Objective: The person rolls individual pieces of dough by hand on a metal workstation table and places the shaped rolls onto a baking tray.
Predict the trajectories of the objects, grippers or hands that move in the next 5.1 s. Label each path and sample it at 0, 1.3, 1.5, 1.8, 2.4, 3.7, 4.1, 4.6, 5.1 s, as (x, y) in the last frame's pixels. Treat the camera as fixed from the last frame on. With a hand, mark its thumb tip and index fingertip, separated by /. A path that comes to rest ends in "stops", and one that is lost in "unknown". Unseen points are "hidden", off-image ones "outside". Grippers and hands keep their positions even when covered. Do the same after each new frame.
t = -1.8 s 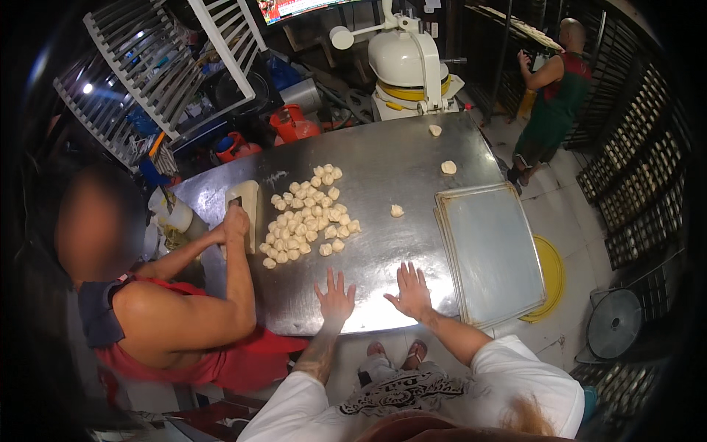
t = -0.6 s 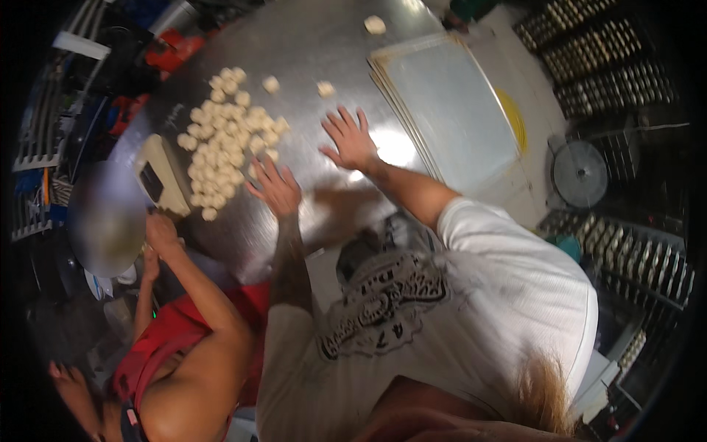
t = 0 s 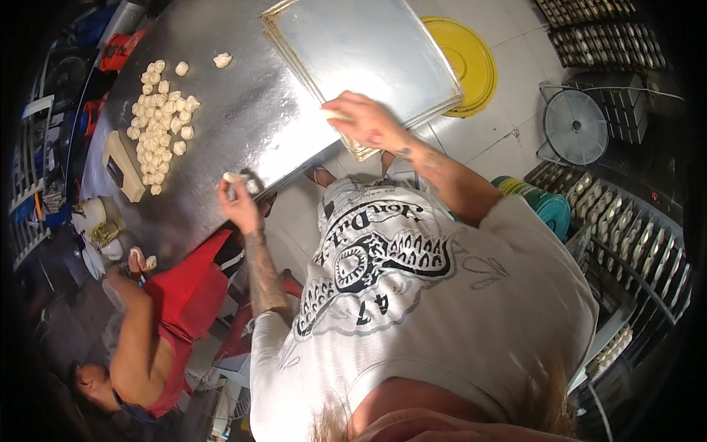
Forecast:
dough piece: (232, 177) (376, 110) stops
dough piece: (335, 114) (400, 92) stops
dough piece: hidden hidden (200, 133) (293, 118) hidden hidden hidden hidden hidden
left hand: (243, 178)/(230, 173) (206, 152)/(192, 146) (202, 141)/(193, 130) (220, 162)/(209, 160) (230, 157)/(222, 160) (228, 142)/(225, 152) (233, 155)/(226, 156) (236, 177)/(231, 177) (235, 155)/(231, 164)
right hand: (330, 122)/(324, 109) (222, 130)/(218, 111) (200, 134)/(199, 128) (279, 126)/(276, 114) (259, 137)/(265, 125) (261, 119)/(276, 114) (269, 126)/(274, 110) (296, 139)/(295, 116) (276, 134)/(286, 115)

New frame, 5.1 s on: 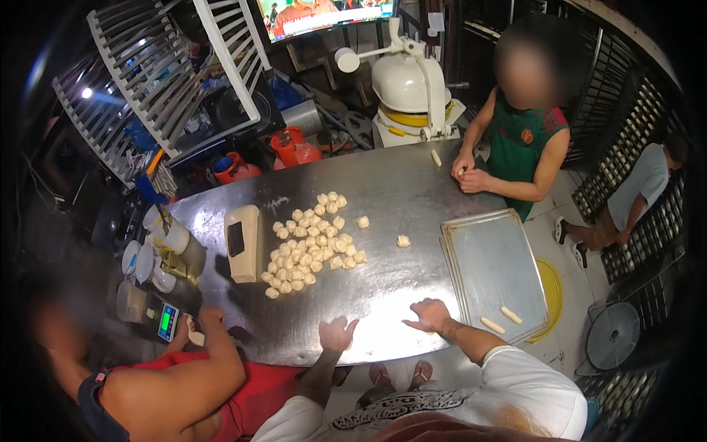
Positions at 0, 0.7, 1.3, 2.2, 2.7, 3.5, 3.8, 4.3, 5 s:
dough piece: hidden hidden hidden hidden hidden (421, 324) (421, 324) (410, 325) (393, 326)
left hand: (355, 318)/(344, 323) (358, 326)/(348, 325) (359, 315)/(347, 297) (355, 314)/(345, 297) (333, 300)/(329, 295) (365, 336)/(358, 320) (367, 337)/(359, 322) (371, 321)/(365, 308) (335, 305)/(322, 292)
right hand: (403, 320)/(413, 309) (405, 324)/(415, 310) (398, 322)/(406, 292) (390, 324)/(398, 297) (384, 309)/(393, 285) (432, 255)/(439, 239) (446, 239)/(451, 236) (397, 339)/(407, 314) (362, 313)/(372, 290)

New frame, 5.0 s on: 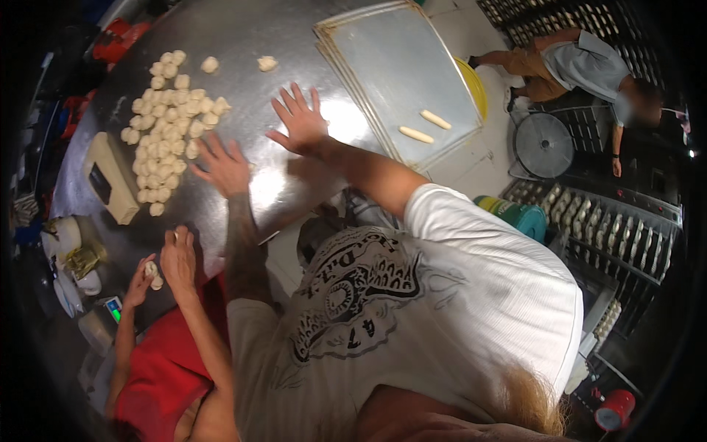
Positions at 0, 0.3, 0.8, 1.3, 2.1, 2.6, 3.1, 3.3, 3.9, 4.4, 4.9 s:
dough piece: hidden (270, 179) (354, 146) (400, 98) stops
dough piece: (316, 146) (307, 150) (455, 100) (464, 101) stops
dough piece: hidden hidden hidden hidden (227, 195) (204, 150) (243, 164) (259, 170) (263, 179) (268, 187) (260, 182)
dough piece: hidden hidden hidden hidden (228, 136) (289, 140) hidden hidden hidden (309, 119) (304, 107)
left hand: (238, 144)/(216, 134) (271, 180)/(254, 163) (335, 155)/(307, 145) (374, 95)/(355, 91) (229, 180)/(222, 176) (212, 153)/(202, 147) (258, 168)/(239, 162) (265, 159)/(254, 159) (267, 145)/(256, 152) (252, 140)/(247, 152) (246, 143)/(242, 152)
right hand: (274, 141)/(278, 107) (312, 165)/(301, 142) (447, 110)/(448, 95) (430, 124)/(431, 109) (236, 145)/(224, 131) (282, 148)/(282, 133) (313, 134)/(318, 116) (301, 134)/(307, 124) (301, 128)/(312, 120) (297, 123)/(309, 117) (295, 112)/(303, 105)

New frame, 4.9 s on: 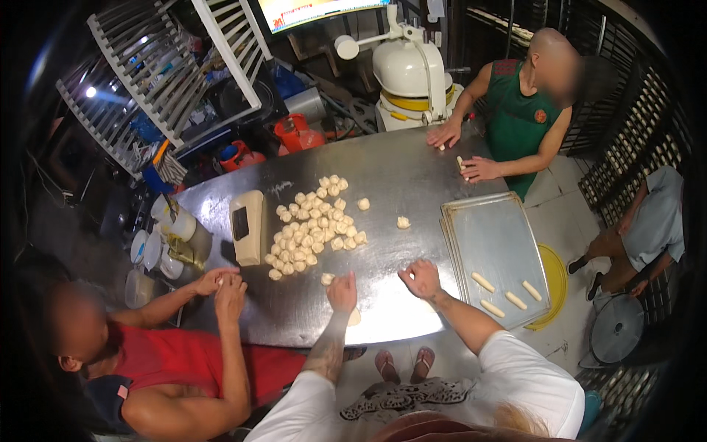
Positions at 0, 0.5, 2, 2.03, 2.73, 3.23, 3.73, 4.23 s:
dough piece: (353, 316) (357, 313) hidden hidden hidden hidden hidden (369, 317)
dough piece: (411, 275) hidden (440, 330) (439, 328) hidden hidden (419, 320) (420, 296)
left hand: (358, 282)/(352, 288) (363, 310)/(350, 300) (370, 327)/(363, 305) (371, 323)/(364, 301) (373, 299)/(357, 282) (379, 314)/(364, 297) (384, 315)/(372, 298) (374, 322)/(365, 297)
right hand: (403, 276)/(411, 274) (417, 305)/(424, 287) (429, 343)/(441, 311) (426, 337)/(439, 306) (406, 311)/(419, 281) (411, 326)/(419, 299) (409, 322)/(419, 296) (413, 334)/(409, 306)

